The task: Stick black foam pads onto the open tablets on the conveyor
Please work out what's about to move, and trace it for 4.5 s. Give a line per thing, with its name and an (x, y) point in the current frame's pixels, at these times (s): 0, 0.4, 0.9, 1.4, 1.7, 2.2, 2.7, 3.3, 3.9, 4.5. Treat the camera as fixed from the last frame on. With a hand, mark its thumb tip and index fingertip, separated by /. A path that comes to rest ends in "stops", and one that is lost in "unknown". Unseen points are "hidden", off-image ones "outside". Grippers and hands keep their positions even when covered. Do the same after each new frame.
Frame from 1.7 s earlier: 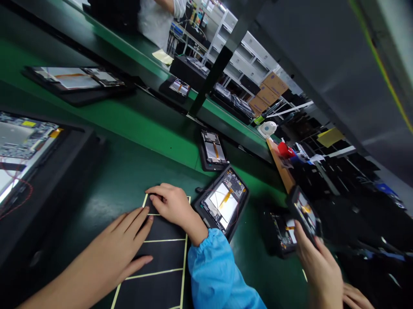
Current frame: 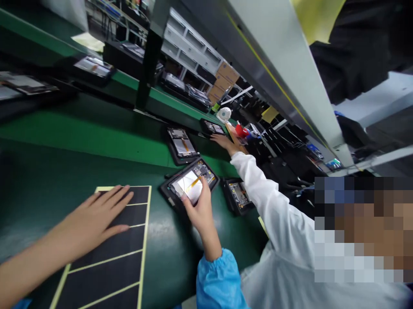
open tablet in black case: (189, 186) (184, 202) (164, 226) (149, 203) (147, 207) (146, 201) stops
thin black foam strip: hidden hidden (199, 210) (163, 200) (160, 212) (184, 209) (182, 209) (180, 211) (157, 230) (159, 229)
left hand: (119, 217)/(128, 194) (162, 193)/(163, 183) (142, 223)/(134, 226) (130, 245)/(141, 210) (138, 258)/(152, 225) (130, 252)/(154, 241) (129, 245)/(149, 232) (128, 252)/(151, 239) (145, 237)/(147, 236) (145, 234)/(152, 235)
right hand: (183, 196)/(197, 177) (178, 233)/(197, 199) (161, 266)/(196, 211) (143, 235)/(160, 201) (132, 251)/(155, 214) (171, 230)/(184, 212) (159, 236)/(171, 217) (162, 238)/(172, 214) (158, 260)/(169, 229) (174, 250)/(164, 231)

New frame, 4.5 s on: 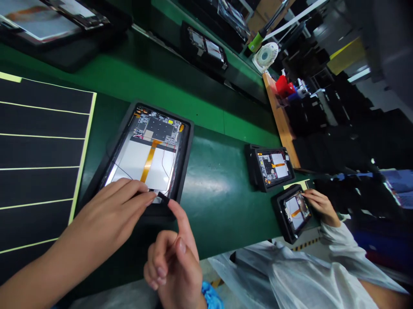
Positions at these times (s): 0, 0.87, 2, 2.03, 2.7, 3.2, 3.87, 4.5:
thin black foam strip: hidden hidden hidden hidden hidden hidden (12, 90) (32, 100)
left hand: (142, 201)/(156, 201) (158, 192)/(149, 195) (155, 210)/(159, 198) (157, 210)/(159, 199) (139, 196)/(164, 197) (137, 210)/(160, 196) (14, 210)/(34, 173) (79, 156)/(51, 134)
right hand: (178, 233)/(168, 202) (179, 214)/(164, 195) (174, 214)/(172, 193) (174, 213)/(172, 193) (170, 216)/(170, 192) (176, 211)/(173, 191) (46, 113)/(23, 100) (30, 105)/(21, 110)

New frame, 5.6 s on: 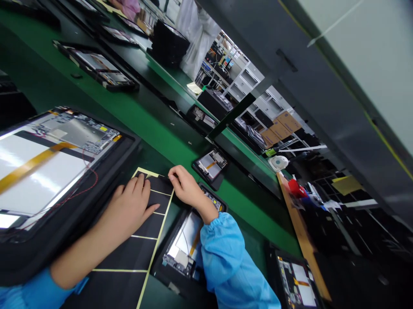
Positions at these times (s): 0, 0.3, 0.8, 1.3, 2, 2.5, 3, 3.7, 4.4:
thin black foam strip: (166, 176) (176, 195) (199, 236) (232, 296) (230, 288) (253, 281) (241, 281) (235, 286) (230, 287)
left hand: (155, 198)/(148, 181) (158, 212)/(156, 191) (213, 275)/(221, 264) (227, 298)/(219, 293) (225, 287)/(211, 288) (205, 264)/(197, 254) (210, 246)/(202, 245) (197, 259)/(196, 281) (205, 230)/(206, 240)
right hand: (170, 176)/(168, 180) (197, 195)/(194, 197) (244, 293)/(226, 291) (257, 306)/outside (236, 297)/(232, 288) (252, 283)/(254, 290) (243, 280)/(243, 286) (238, 285)/(234, 288) (230, 285)/(229, 287)

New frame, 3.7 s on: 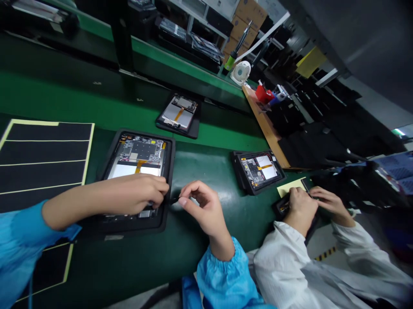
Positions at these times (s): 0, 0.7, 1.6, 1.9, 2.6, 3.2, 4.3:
thin black foam strip: (175, 200) (171, 203) (170, 199) (161, 186) (159, 182) (159, 177) (160, 176)
left hand: (147, 197)/(150, 213) (151, 170)/(159, 178) (160, 179)/(154, 187) (161, 175)/(159, 186) (161, 166)/(163, 173) (161, 164)/(160, 172) (161, 161)/(164, 168)
right hand: (176, 198)/(183, 200) (169, 202)/(178, 203) (166, 201)/(179, 196) (155, 192)/(165, 191) (151, 189)/(165, 187) (161, 181)/(162, 183) (146, 208)/(150, 188)

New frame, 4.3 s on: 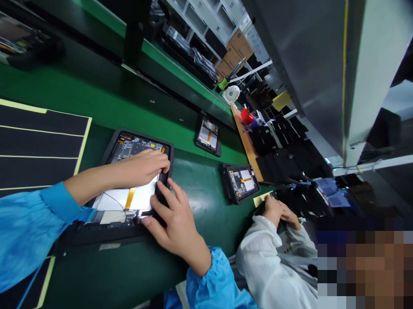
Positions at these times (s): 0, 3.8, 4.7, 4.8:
yellow sheet of black foam pads: (34, 182) (82, 216) (139, 196) (139, 196)
right hand: (143, 214)/(147, 193) (102, 194)/(99, 152) (149, 146)/(141, 146) (149, 147)/(142, 147)

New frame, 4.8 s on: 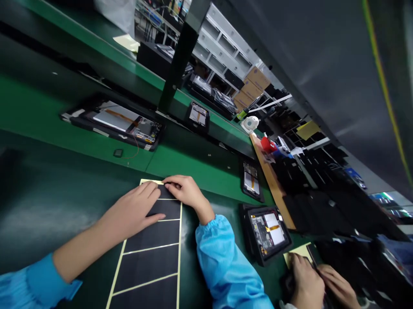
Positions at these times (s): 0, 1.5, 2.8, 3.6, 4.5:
yellow sheet of black foam pads: (150, 247) (148, 251) (147, 255) (134, 266) (134, 266)
left hand: (167, 213)/(157, 201) (148, 230)/(152, 221) (151, 242)/(155, 220) (144, 213)/(150, 197) (148, 211)/(155, 186)
right hand: (166, 186)/(160, 186) (150, 190)/(146, 190) (151, 191)/(146, 191) (150, 205)/(150, 203) (159, 217)/(156, 218)

